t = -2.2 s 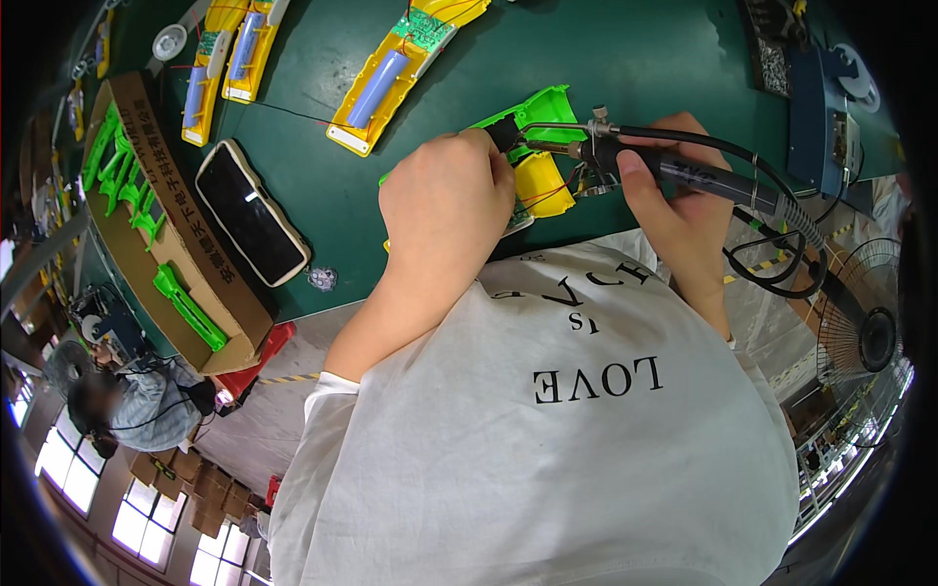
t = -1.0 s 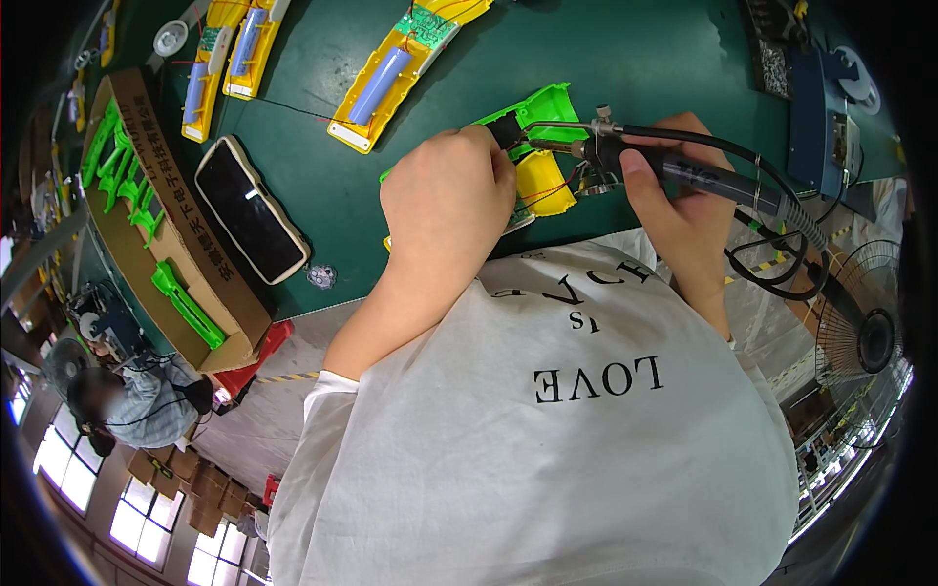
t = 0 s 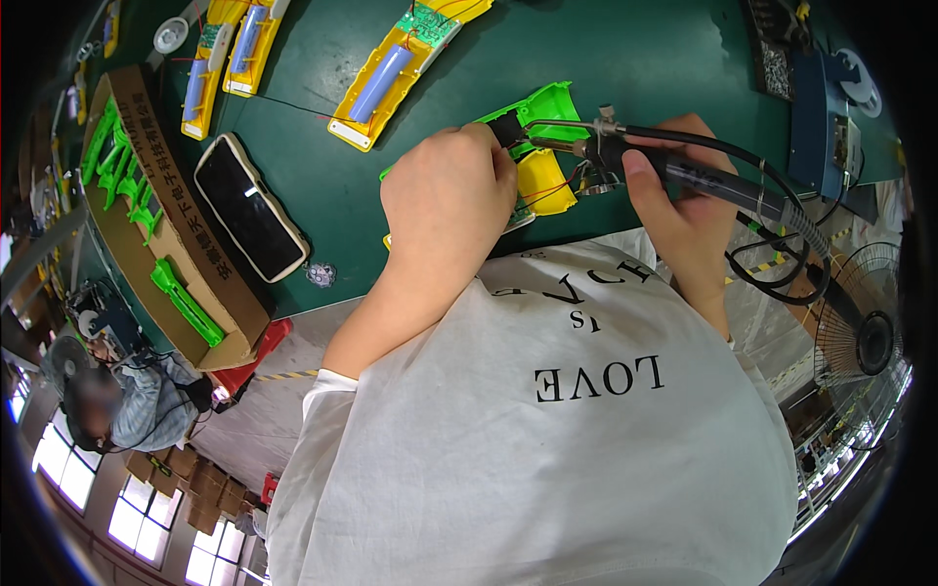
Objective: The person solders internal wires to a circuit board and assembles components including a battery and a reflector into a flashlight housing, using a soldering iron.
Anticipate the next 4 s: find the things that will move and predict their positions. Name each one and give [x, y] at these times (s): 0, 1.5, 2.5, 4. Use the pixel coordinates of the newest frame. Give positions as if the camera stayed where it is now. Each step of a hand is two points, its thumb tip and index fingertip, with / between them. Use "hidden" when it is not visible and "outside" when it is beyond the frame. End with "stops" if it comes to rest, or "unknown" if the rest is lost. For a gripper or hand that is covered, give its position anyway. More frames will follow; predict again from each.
soldering iron with solder feed tube: [655, 163] [707, 143] [755, 255] [726, 144]
green flashlight shell with solar panel: [507, 126] [497, 138] [503, 162] hidden
left hand: [492, 158]/[481, 156] [449, 138]/[441, 107] [483, 204]/[468, 154] unknown
right hand: [624, 156]/[630, 144] [702, 137]/[711, 125] [752, 251]/[763, 242] [727, 139]/[725, 137]

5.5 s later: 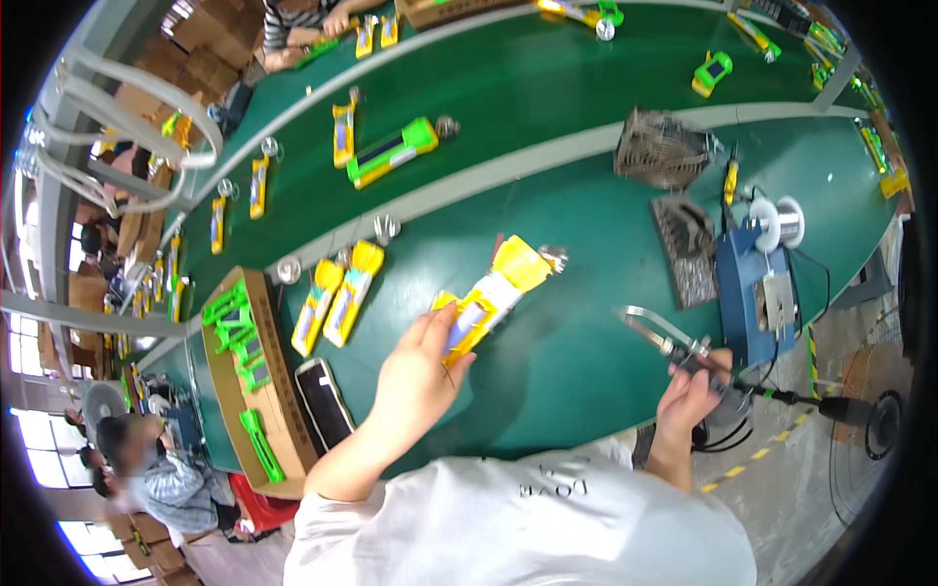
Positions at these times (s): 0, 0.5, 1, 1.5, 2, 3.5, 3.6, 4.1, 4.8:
soldering iron with solder feed tube: [695, 366] [660, 385] [667, 356] [657, 354] [653, 385] [617, 438] [610, 436] [617, 434] [608, 436]
yellow flashlight housing with battery: [488, 297] [513, 411] [510, 416] [510, 416] [510, 416] [521, 407] stops
yellow flashlight housing with battery: [343, 133] [343, 133] [351, 129] [327, 163] [385, 323] [384, 333] stops
left hand: [465, 354]/[453, 303] [488, 448]/[477, 399] [367, 154]/[340, 158] [327, 201]/[313, 186] [375, 361]/[356, 332] [510, 412]/[509, 409] [512, 409]/[511, 407] [511, 421]/[511, 415] [511, 409]/[510, 406]
right hand: [700, 374]/[699, 360] [664, 392]/[671, 372] [672, 361]/[677, 350] [666, 351]/[669, 342] [656, 390]/[662, 373] [612, 440]/[623, 421] [605, 441]/[617, 423] [614, 438]/[626, 421] [603, 441]/[616, 424]

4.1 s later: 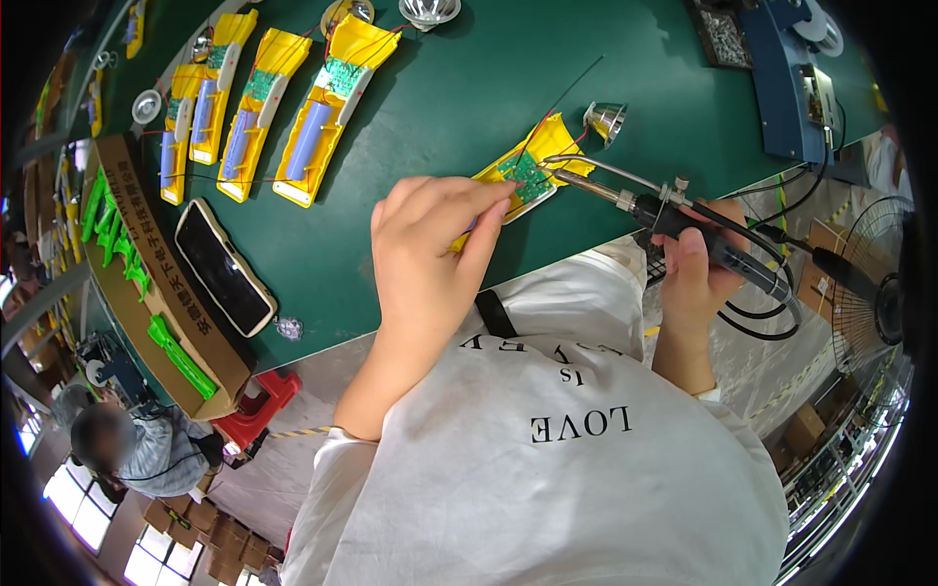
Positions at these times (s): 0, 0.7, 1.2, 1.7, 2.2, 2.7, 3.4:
soldering iron with solder feed tube: [677, 224] [662, 228] stops
left hand: [498, 210]/[498, 197] [494, 189]/[493, 183] stops
right hand: [678, 230]/[686, 203] [656, 235]/[670, 208] [651, 235]/[665, 208] [646, 239]/[665, 209] [646, 241]/[665, 210] unknown

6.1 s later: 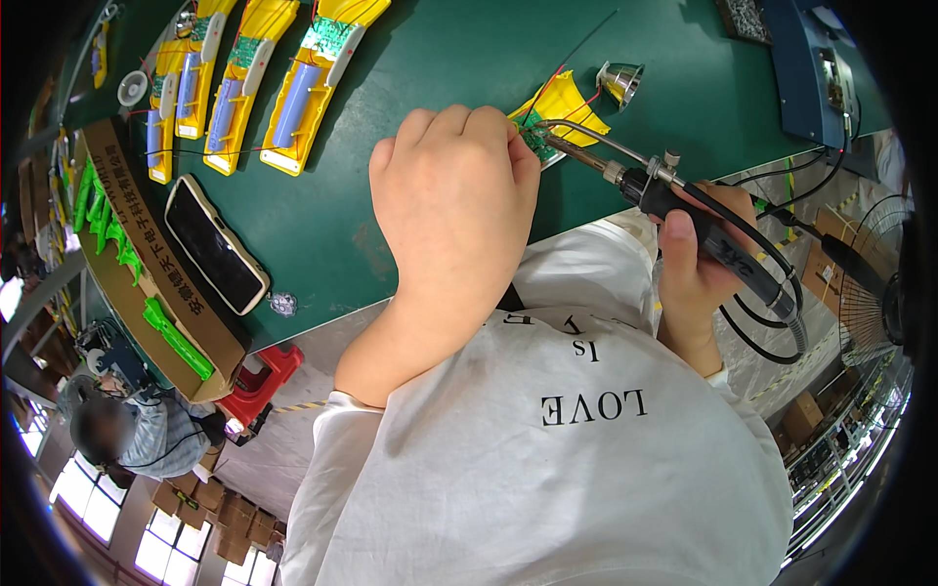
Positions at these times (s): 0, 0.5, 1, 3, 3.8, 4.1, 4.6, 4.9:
soldering iron with solder feed tube: [671, 204] [663, 206] [669, 203] [675, 205] [705, 199] [698, 200] [739, 202] [711, 208]
yellow flashlight housing with battery: hidden [531, 137] hidden hidden [501, 146] [501, 146] [549, 151] [511, 147]
right hand: [660, 219]/[680, 185] [652, 221]/[674, 188] [660, 217]/[680, 184] [664, 218]/[685, 187] [707, 208]/[715, 182] [711, 208]/[723, 185] [744, 204]/[739, 186] [726, 215]/[729, 191]

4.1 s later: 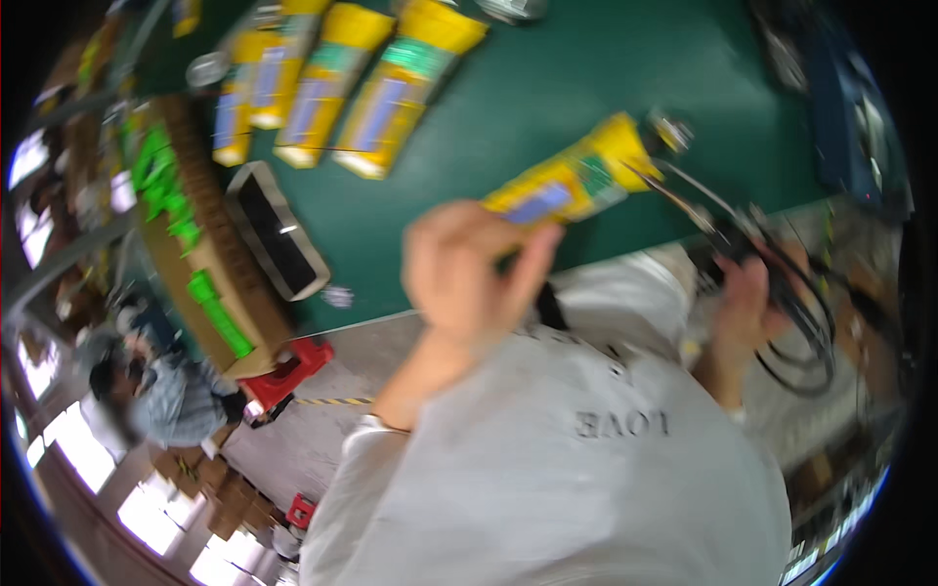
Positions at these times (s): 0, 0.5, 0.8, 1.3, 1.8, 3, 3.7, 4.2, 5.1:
soldering iron with solder feed tube: [740, 252] [777, 258] [750, 260] [739, 261] [731, 255] stops
yellow flashlight housing with battery: [569, 185] [618, 192] [584, 183] [594, 184] [594, 182] [598, 176] stops
left hand: [542, 226]/[519, 224] [600, 224]/[595, 212] [574, 205]/[571, 203] [583, 212]/[581, 207] stops
right hand: [751, 260]/[763, 240] [780, 260]/[778, 243] [762, 266]/[767, 246] [736, 265]/[749, 241] [726, 259]/[741, 243] [728, 253]/[746, 228] stops

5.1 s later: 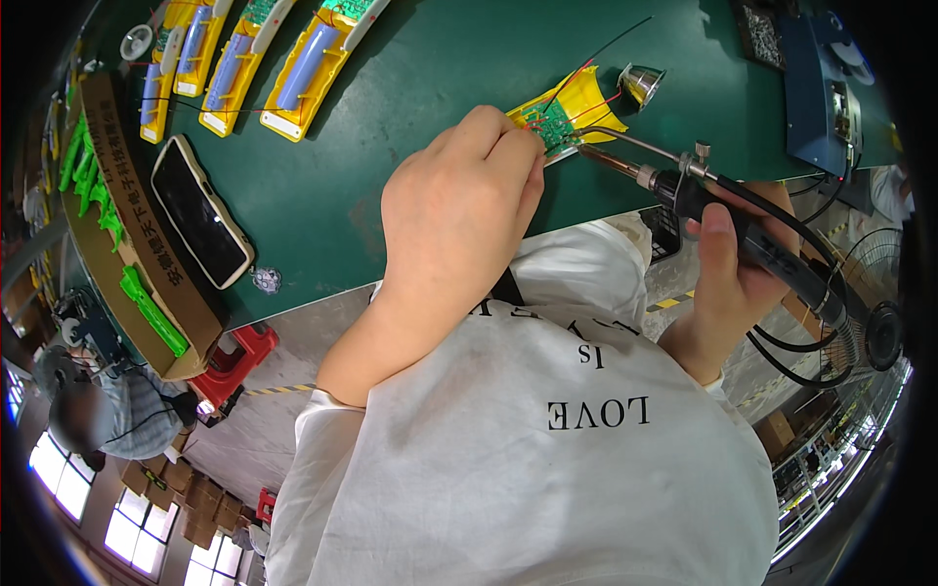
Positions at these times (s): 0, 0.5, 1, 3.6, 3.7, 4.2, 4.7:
soldering iron with solder feed tube: [705, 205] [703, 207] [710, 213] [863, 240] [872, 255] [861, 233] [859, 225]
right hand: [702, 205]/[718, 186] [702, 209]/[720, 185] [708, 217]/[727, 190] [867, 247]/[851, 255] [875, 264]/[856, 267] [864, 240]/[848, 248] [863, 233]/[845, 236]

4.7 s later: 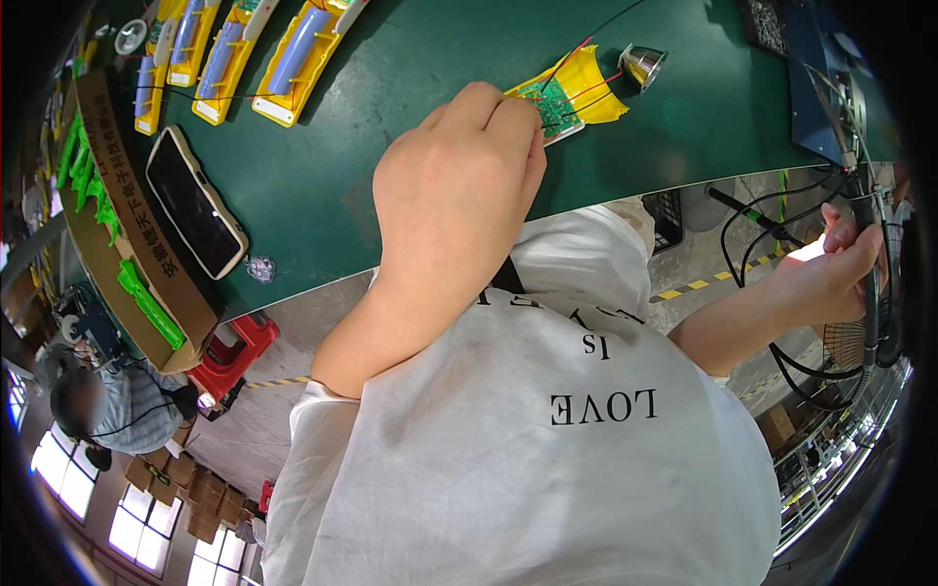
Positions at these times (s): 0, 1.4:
soldering iron with solder feed tube: [866, 217] [779, 200]
right hand: [870, 225]/[853, 228] [808, 199]/[806, 187]

